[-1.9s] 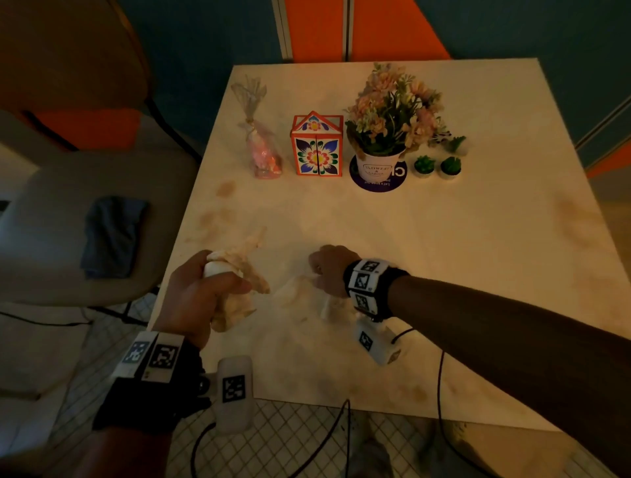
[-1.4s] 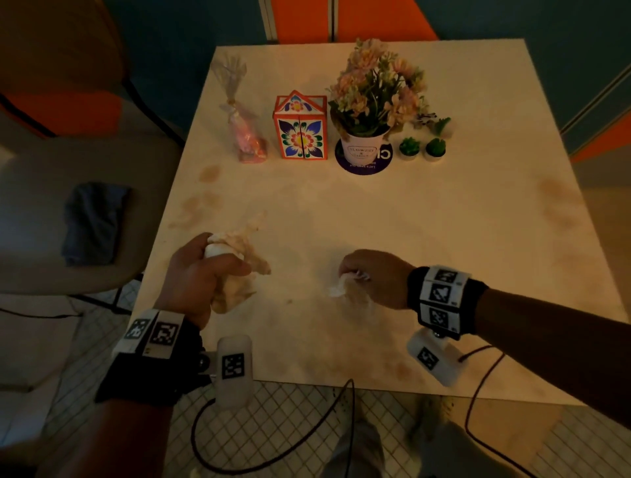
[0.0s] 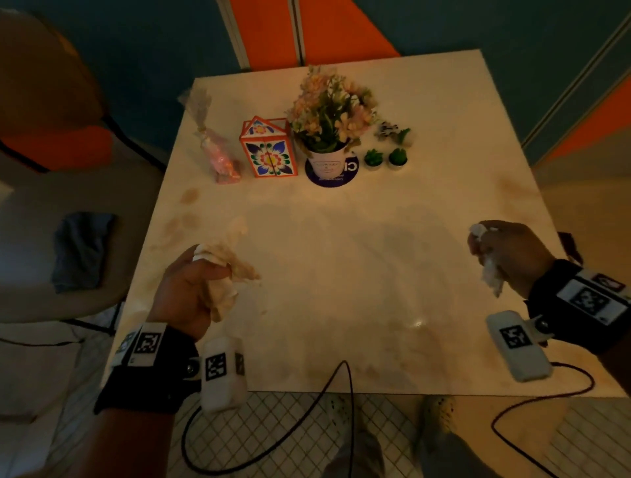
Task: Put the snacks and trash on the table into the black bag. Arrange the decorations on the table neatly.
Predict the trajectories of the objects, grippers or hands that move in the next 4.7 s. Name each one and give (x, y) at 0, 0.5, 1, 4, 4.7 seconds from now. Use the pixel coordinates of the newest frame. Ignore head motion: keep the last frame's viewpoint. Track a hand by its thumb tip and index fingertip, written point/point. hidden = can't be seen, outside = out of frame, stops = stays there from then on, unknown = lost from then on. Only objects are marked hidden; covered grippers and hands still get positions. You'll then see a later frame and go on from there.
large stained crumpled tissue: (224, 273) (432, 235) (605, 210) hidden hidden
small white crumpled tissue: (488, 260) outside outside hidden hidden
left hand: (229, 265)/(230, 259) (432, 234)/(443, 224) outside/(603, 209) unknown
right hand: (473, 235)/(479, 252) outside outside unknown

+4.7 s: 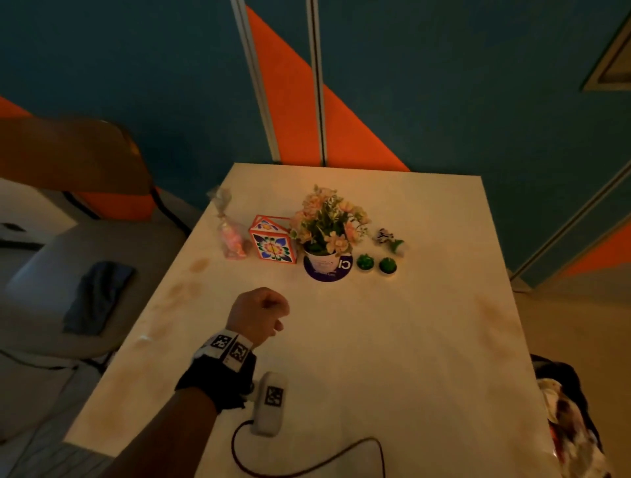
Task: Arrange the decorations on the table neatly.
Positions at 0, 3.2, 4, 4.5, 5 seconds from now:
orange floral-patterned box: (274, 240) (274, 240) (261, 234) (256, 212) (257, 211)

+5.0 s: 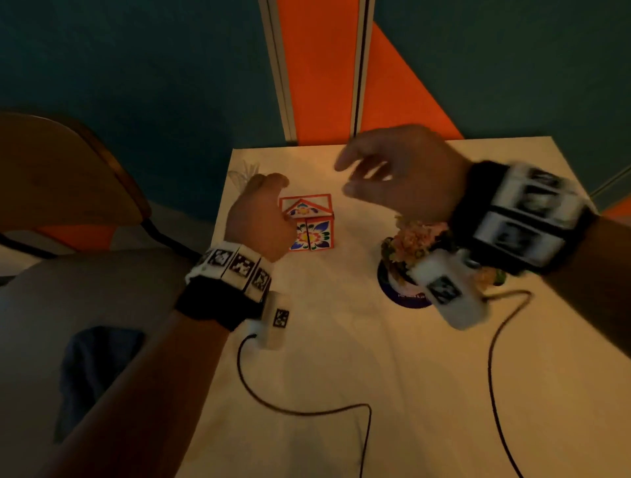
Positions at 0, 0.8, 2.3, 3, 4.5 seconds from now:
white pot of pink flowers: (419, 251) (445, 247) (381, 201) stops
small spiky green succulent: hidden hidden (473, 276) (451, 252) (409, 238)
small round green succulent: hidden (505, 277) (505, 277) (493, 276) (439, 240)
left hand: (291, 216)/(287, 181) (432, 297)/(401, 266) (421, 287)/(416, 287) (443, 255)/(446, 243) (420, 318)/(418, 311)
right hand: (341, 187)/(337, 168) (439, 297)/(447, 279) (510, 270)/(505, 259) (494, 277)/(476, 256) (441, 251)/(436, 217)

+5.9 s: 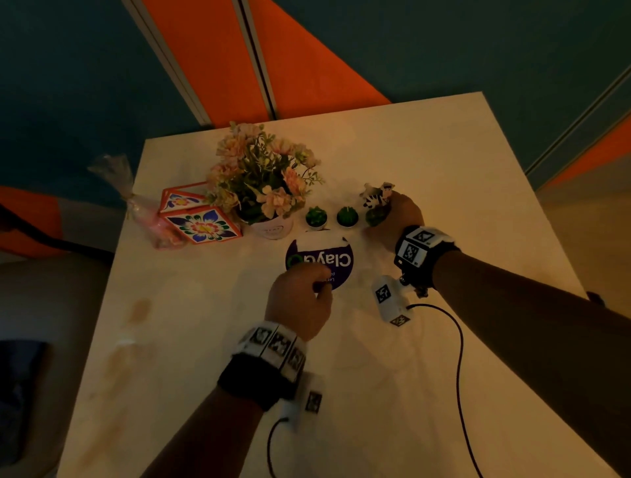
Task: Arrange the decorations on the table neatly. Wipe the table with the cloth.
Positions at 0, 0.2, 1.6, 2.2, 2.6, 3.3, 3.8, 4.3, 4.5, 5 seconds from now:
left hand: (328, 282)/(330, 269) (340, 245)/(342, 216) unknown

